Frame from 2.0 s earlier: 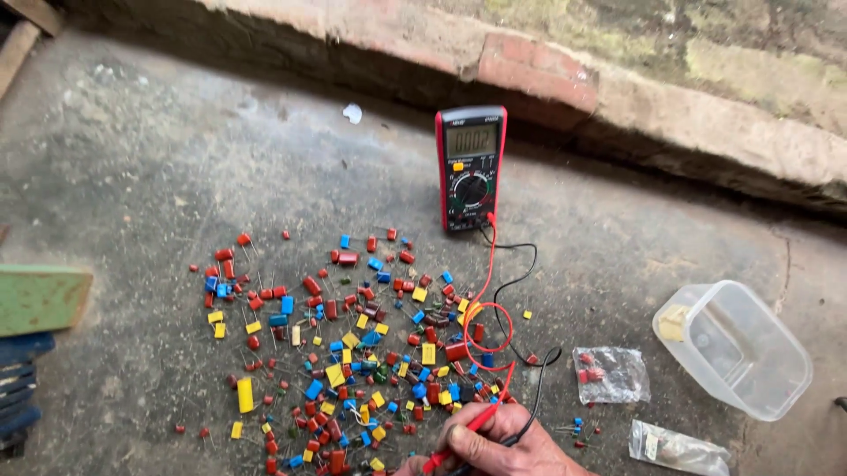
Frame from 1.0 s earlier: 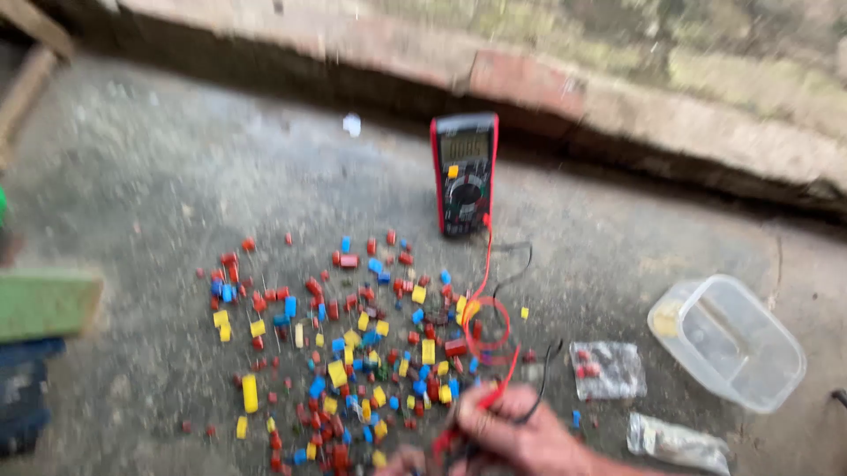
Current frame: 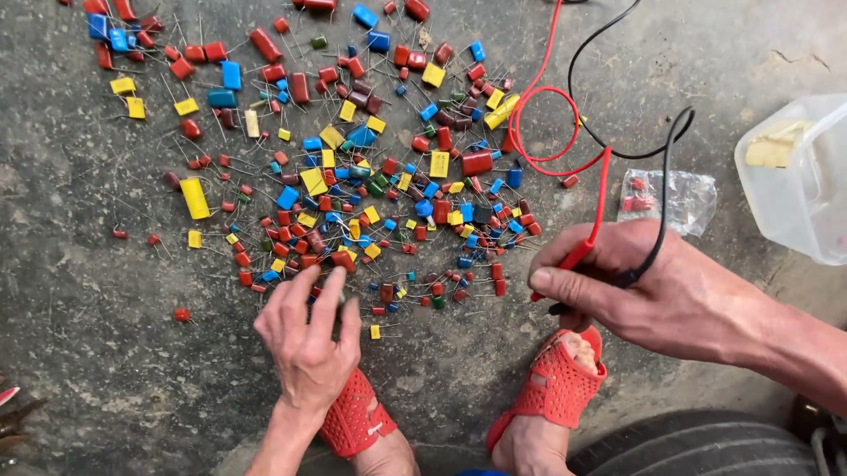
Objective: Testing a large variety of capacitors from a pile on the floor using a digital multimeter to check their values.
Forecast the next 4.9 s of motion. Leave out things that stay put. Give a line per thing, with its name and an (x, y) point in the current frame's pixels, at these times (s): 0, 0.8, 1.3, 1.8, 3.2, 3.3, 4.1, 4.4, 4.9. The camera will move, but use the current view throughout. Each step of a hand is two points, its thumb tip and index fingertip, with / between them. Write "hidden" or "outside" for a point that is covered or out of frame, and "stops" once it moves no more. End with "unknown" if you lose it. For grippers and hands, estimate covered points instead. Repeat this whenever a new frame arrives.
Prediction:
red and black multimeter probes: (582, 271) (595, 327) (593, 331) (594, 331) (598, 314) (597, 310) (595, 302) (592, 300) (592, 292)
round blue capacitor: (423, 208) (423, 208) (423, 208) (423, 208) (423, 208) (425, 208) hidden hidden (435, 240)
left hand: (357, 301)/(338, 272) (381, 355)/(372, 330) (415, 329)/(413, 297) (431, 326)/(432, 294) (477, 296)/(460, 244) (472, 292)/(457, 239) (472, 292)/(458, 250) (468, 299)/(456, 274) (424, 219)/(409, 210)
right hand: (538, 285)/(534, 298) (559, 340)/(588, 338) (560, 343)/(610, 338) (566, 344)/(608, 343) (576, 326)/(612, 327) (575, 325)/(611, 325) (576, 311)/(607, 314) (573, 309)/(601, 311) (573, 302)/(599, 304)

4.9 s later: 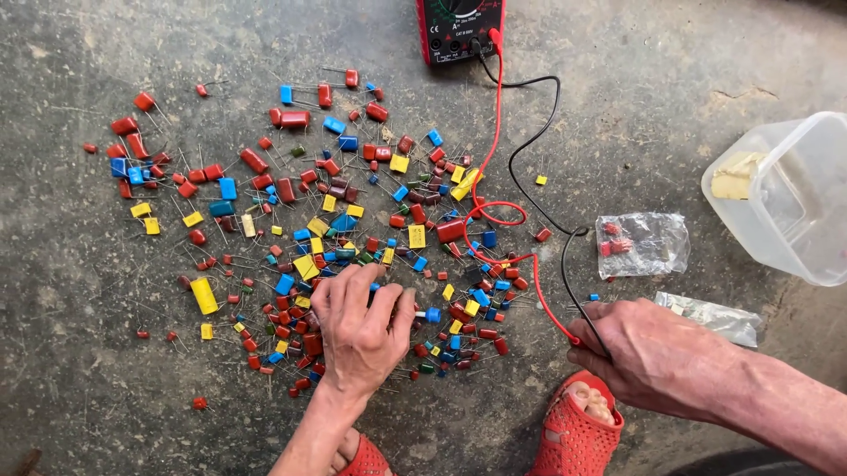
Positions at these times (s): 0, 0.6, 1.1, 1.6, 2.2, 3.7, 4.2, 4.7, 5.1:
red and black multimeter probes: (588, 344) (582, 339) (575, 338) (569, 338) (565, 338) (556, 337) (564, 330) (575, 318) (572, 318)
small bright blue box capacitor: hidden hidden (414, 255) (383, 256) (383, 255) (396, 259) (382, 200) stops
left hand: (412, 290)/(397, 284) (416, 271)/(417, 259) (408, 263)/(404, 254) (382, 271)/(380, 260) (381, 270)/(381, 262) (392, 274)/(387, 262) (472, 282)/(454, 253) (444, 203)/(441, 172) (441, 190)/(437, 178)
right hand: (570, 356)/(597, 355) (564, 350)/(588, 348) (557, 347)/(582, 345) (555, 348)/(583, 345) (551, 348)/(582, 346) (544, 343)/(576, 342) (552, 337)/(577, 337) (563, 327)/(596, 329) (560, 328)/(592, 327)

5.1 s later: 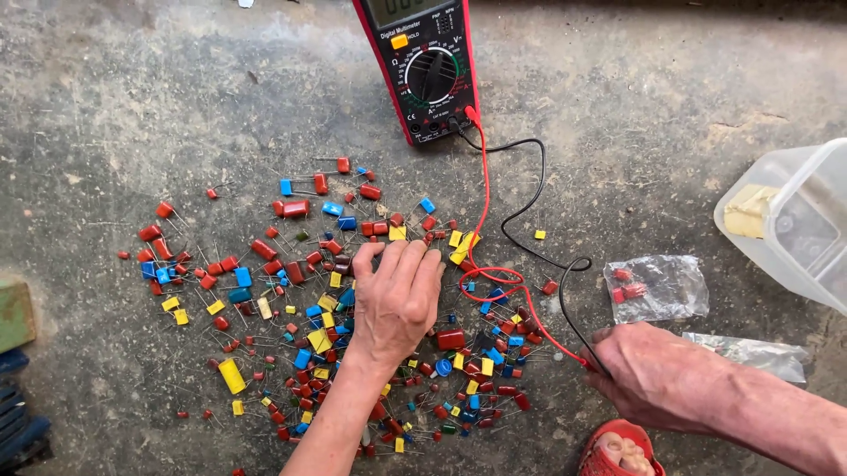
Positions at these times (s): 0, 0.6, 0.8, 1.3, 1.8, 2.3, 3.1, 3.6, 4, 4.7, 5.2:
red and black multimeter probes: (596, 368) (606, 370) (606, 370) (580, 373) (527, 410) (529, 424) (528, 422) (543, 412) (545, 404) (547, 389) (534, 383)
small teal capacitor: hidden hidden hidden (433, 354) (483, 405) (487, 410) (488, 405) (404, 330) hidden hidden hidden
left hand: (440, 261)/(435, 251) (414, 257)/(425, 266) (420, 257)/(424, 272) (426, 355)/(438, 343) (482, 417)/(487, 392) (483, 420)/(492, 395) (485, 416)/(495, 392) (406, 353)/(387, 327) (442, 374)/(402, 324) (441, 349)/(420, 300) (439, 350)/(415, 300)
right hand: (583, 379)/(618, 376) (588, 382)/(620, 382) (588, 383)/(622, 382) (542, 388)/(555, 403) (494, 415)/(495, 426) (491, 432)/(499, 452) (489, 426)/(504, 454) (507, 418)/(533, 444) (508, 414)/(534, 433) (513, 399)/(530, 411) (508, 404)/(511, 401)

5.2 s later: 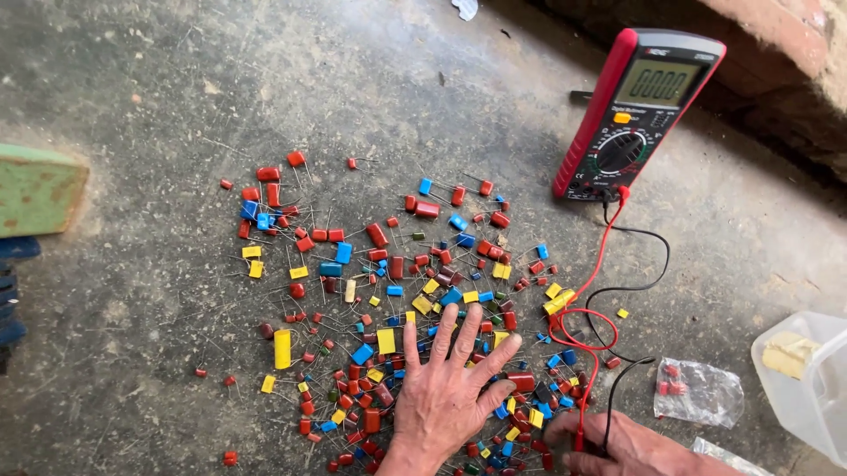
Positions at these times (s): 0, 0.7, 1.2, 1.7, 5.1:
red and black multimeter probes: (586, 443) (616, 416) outside outside hidden
left hand: (516, 386)/(516, 332) (502, 380)/(486, 329) (503, 381)/(479, 329) (524, 401)/(512, 339) (488, 323)/(482, 328)
right hand: (558, 457)/(554, 454) (586, 425)/(569, 413) outside outside unknown

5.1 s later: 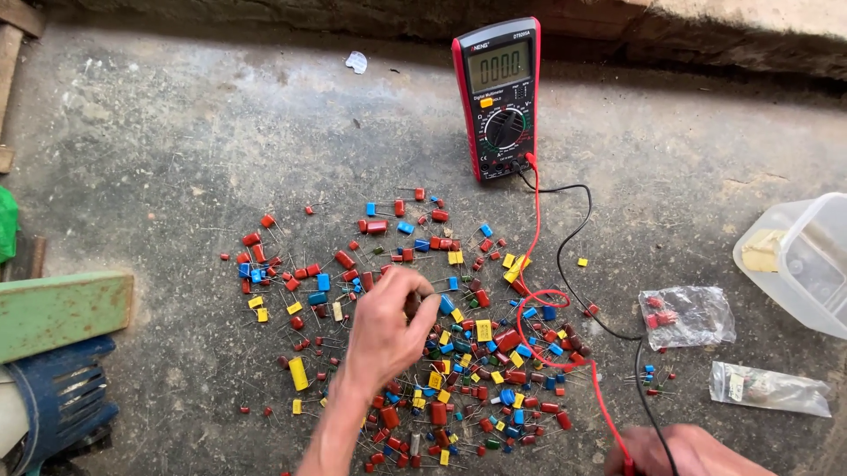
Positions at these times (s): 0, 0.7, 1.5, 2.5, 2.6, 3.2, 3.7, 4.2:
red and black multimeter probes: hidden (523, 395) (523, 400) (532, 356) (531, 361) (526, 375) (518, 383) (514, 387)
tiny dark capacitor: (426, 296) (479, 392) (481, 398) (468, 390) (476, 389) (477, 399) (485, 410) (484, 410)
left hand: (434, 301)/(431, 306) (481, 401)/(474, 376) (480, 404)/(481, 384) (462, 391)/(465, 384) (471, 395)/(472, 386) (475, 404)/(478, 393) (479, 413)/(486, 398) (479, 412)/(486, 398)

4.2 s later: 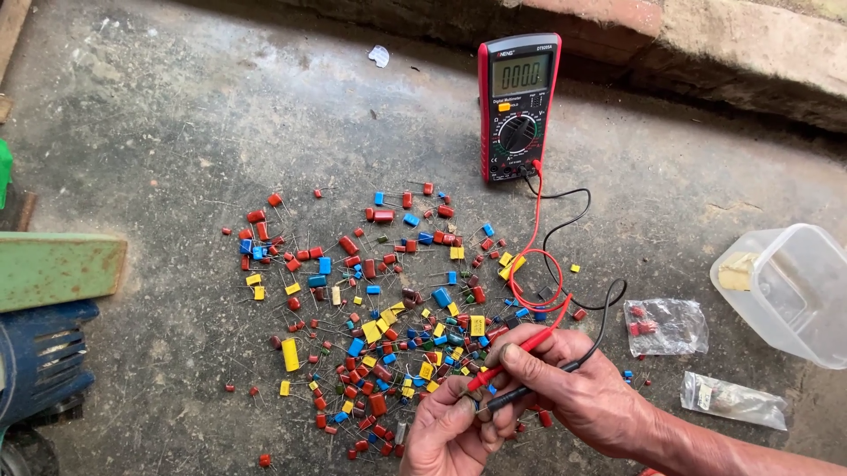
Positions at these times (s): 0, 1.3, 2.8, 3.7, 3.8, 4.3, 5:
red and black multimeter probes: (513, 373) (522, 373) (531, 358) (524, 369) (523, 369) (527, 365) (569, 348)
tiny dark capacitor: (474, 401) (476, 402) (474, 391) (475, 399) (475, 399) (477, 393) (408, 288)
left hand: (469, 402)/(476, 390) (485, 392)/(487, 396) (466, 393)/(478, 380) (476, 398)/(485, 406) (475, 398)/(484, 406) (470, 394)/(482, 387) (411, 295)/(404, 273)
right hand: (505, 355)/(493, 368) (508, 353)/(496, 370) (529, 336)/(509, 347) (515, 353)/(500, 369) (515, 353)/(499, 369) (522, 345)/(506, 360) (554, 332)/(542, 347)

